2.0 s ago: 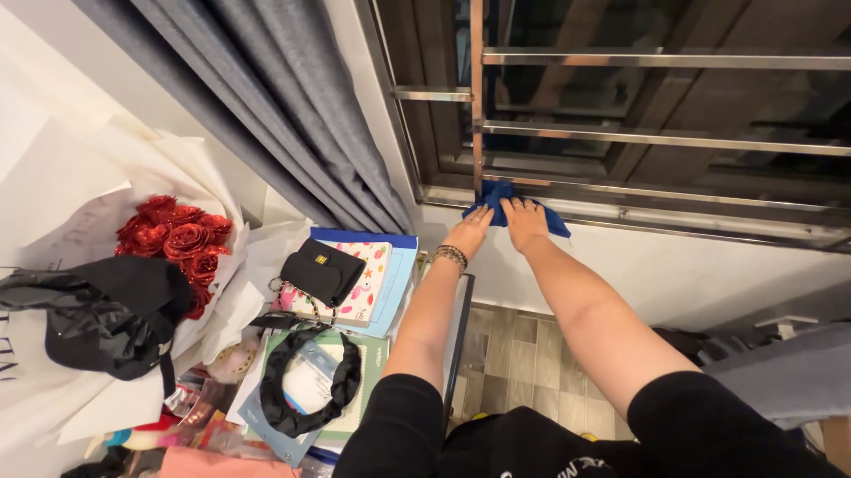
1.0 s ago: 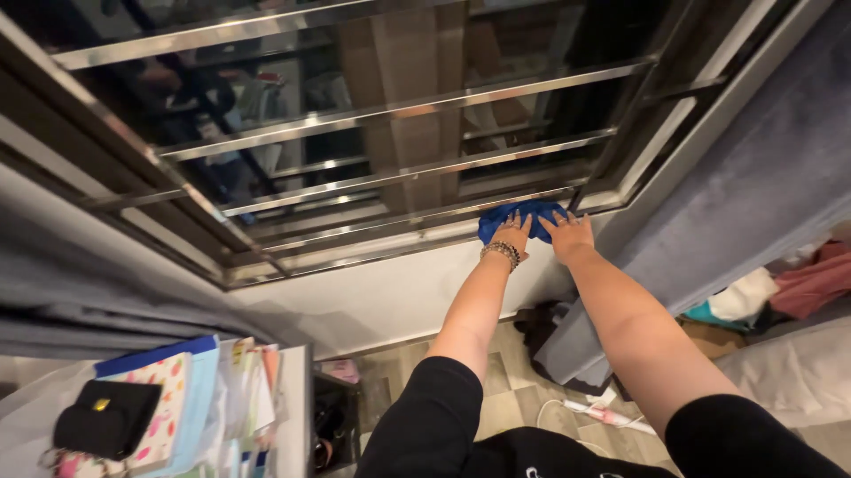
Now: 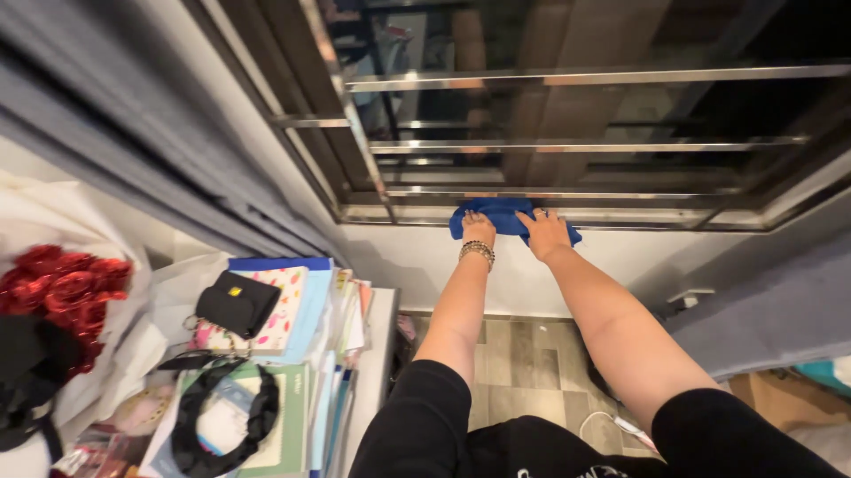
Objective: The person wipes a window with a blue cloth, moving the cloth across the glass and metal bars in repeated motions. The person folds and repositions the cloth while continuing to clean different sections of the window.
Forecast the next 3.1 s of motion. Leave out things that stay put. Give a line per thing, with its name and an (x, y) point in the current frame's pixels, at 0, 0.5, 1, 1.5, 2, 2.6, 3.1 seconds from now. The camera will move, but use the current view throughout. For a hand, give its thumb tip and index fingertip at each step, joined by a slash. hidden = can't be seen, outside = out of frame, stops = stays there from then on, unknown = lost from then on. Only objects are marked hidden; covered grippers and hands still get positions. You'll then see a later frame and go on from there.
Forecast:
blue cloth: (509, 218) (454, 214) (438, 217) (316, 136) (315, 143) (370, 133) (317, 153)
left hand: (481, 229)/(477, 212) (436, 224)/(433, 209) (421, 225)/(424, 216) (322, 167)/(287, 152) (318, 175)/(292, 146) (346, 166)/(324, 158) (318, 179)/(300, 159)
right hand: (530, 238)/(519, 213) (473, 226)/(457, 210) (444, 230)/(450, 218) (352, 149)/(328, 115) (320, 126)/(310, 103) (322, 128)/(330, 121) (305, 115)/(309, 104)

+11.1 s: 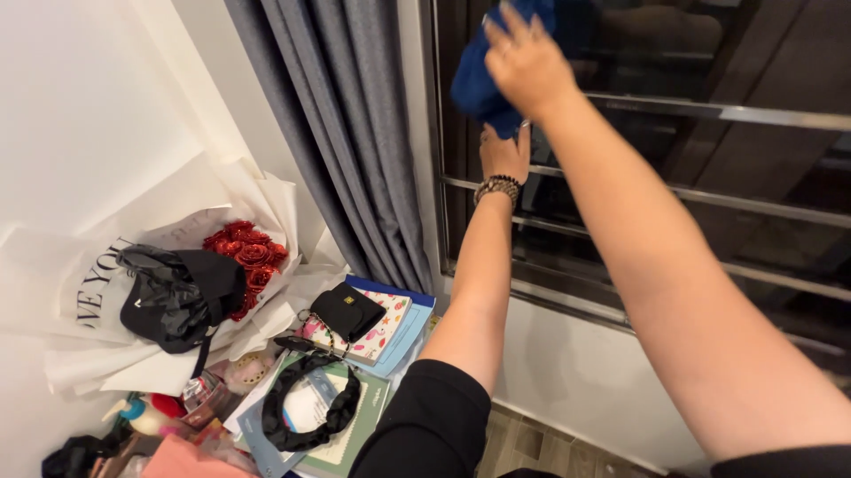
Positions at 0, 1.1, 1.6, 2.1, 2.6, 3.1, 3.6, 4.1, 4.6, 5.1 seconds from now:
blue cloth: (492, 72) (509, 186) (508, 186) (507, 199) (519, 232) (602, 246) (708, 274) (741, 284) (646, 264) (560, 236)
left hand: (524, 122)/(490, 121) (499, 213)/(491, 187) (491, 191)/(488, 182) (489, 195)/(487, 184) (554, 242)/(559, 214) (636, 261)/(634, 225) (771, 278)/(785, 254) (809, 282)/(816, 270) (704, 257)/(711, 248) (591, 232)/(598, 222)
right hand: (499, 47)/(496, 54) (528, 207)/(528, 185) (522, 210)/(518, 190) (521, 215)/(515, 197) (564, 242)/(561, 217) (637, 260)/(643, 237) (793, 282)/(799, 270) (830, 313)/(846, 271) (718, 259)/(719, 248) (605, 237)/(604, 221)

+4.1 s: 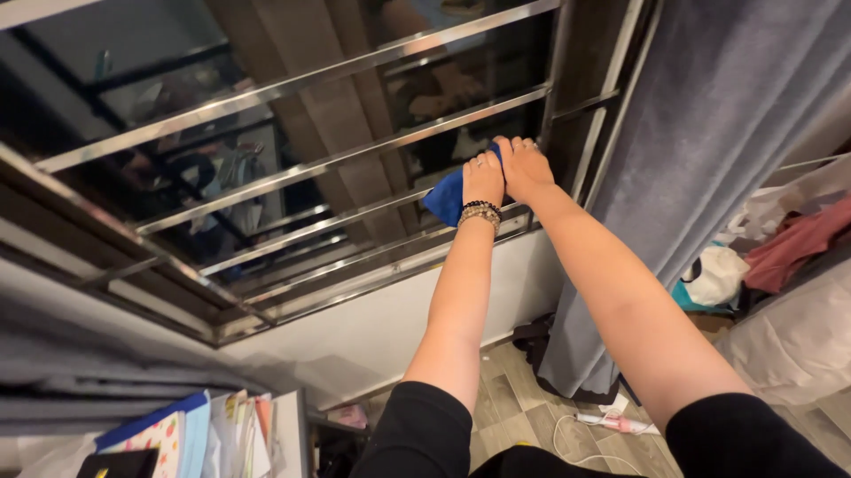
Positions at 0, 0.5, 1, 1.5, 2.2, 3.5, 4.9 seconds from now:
blue cloth: (457, 191) (389, 219) (307, 240) (283, 257) (344, 246) (462, 195) (302, 254)
left hand: (490, 165)/(489, 153) (421, 189)/(421, 178) (332, 219)/(331, 207) (299, 232)/(300, 225) (366, 216)/(366, 204) (484, 182)/(484, 163) (318, 264)/(286, 226)
right hand: (511, 181)/(501, 146) (429, 185)/(425, 175) (342, 219)/(331, 206) (310, 230)/(308, 228) (387, 214)/(381, 209) (487, 165)/(494, 165) (305, 232)/(298, 226)

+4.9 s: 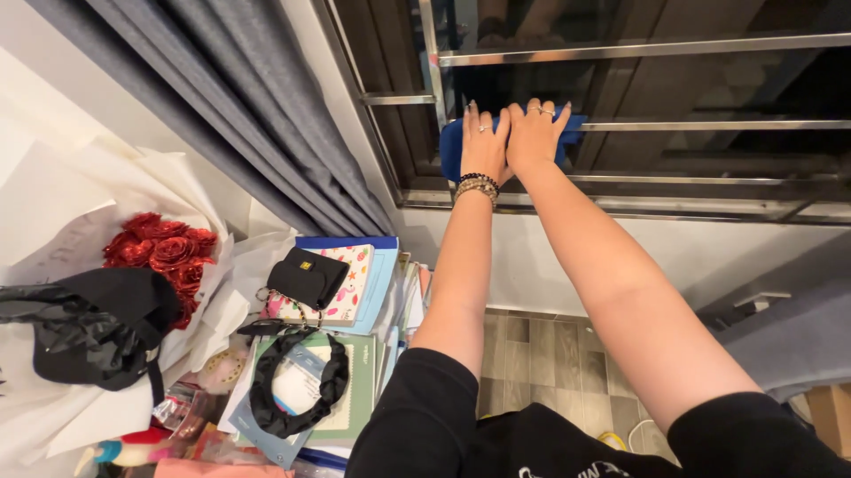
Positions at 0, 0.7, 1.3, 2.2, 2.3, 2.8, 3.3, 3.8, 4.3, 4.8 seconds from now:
blue cloth: (503, 143) (535, 150) (624, 158) (689, 145) (698, 144) (703, 143) (636, 142) (528, 143) (506, 148) (582, 156)
left hand: (509, 161)/(504, 108) (571, 150)/(569, 111) (671, 158)/(677, 114) (722, 187)/(743, 114) (727, 191)/(748, 113) (703, 195)/(738, 114) (630, 185)/(658, 115) (533, 163)/(539, 112) (533, 158)/(518, 114) (626, 169)/(624, 117)
right hand: (518, 121)/(513, 113) (585, 150)/(570, 120) (682, 147)/(671, 120) (734, 139)/(748, 121) (735, 133)/(751, 119) (725, 130)/(743, 118) (659, 116)/(664, 119) (542, 123)/(548, 115) (532, 137)/(528, 116) (622, 165)/(620, 119)

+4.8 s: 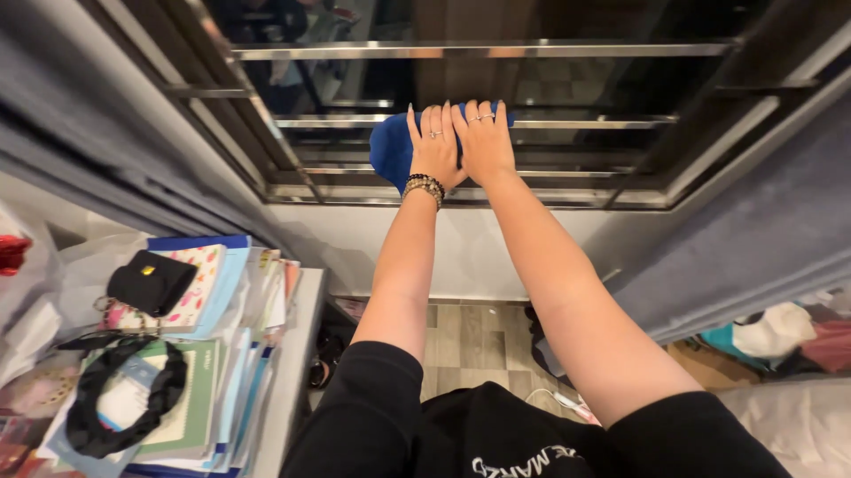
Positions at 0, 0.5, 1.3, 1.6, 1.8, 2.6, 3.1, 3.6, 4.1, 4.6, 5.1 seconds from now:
blue cloth: (423, 143) (509, 146) (574, 137) (526, 132) (482, 135) (332, 141) (327, 145) (395, 144) (473, 142) (522, 147) (540, 138)
left hand: (463, 156)/(449, 105) (549, 159)/(548, 105) (583, 140)/(592, 107) (532, 136)/(540, 102) (487, 133)/(493, 102) (340, 144)/(330, 109) (353, 142)/(331, 110) (422, 136)/(406, 105) (502, 137)/(490, 104) (560, 142)/(552, 109) (554, 154)/(557, 108)
right hand: (467, 153)/(456, 107) (553, 144)/(549, 109) (575, 132)/(598, 107) (520, 140)/(543, 100) (479, 135)/(494, 98) (325, 148)/(329, 107) (344, 136)/(332, 109) (418, 133)/(410, 107) (501, 130)/(495, 107) (554, 137)/(554, 110) (548, 132)/(559, 107)

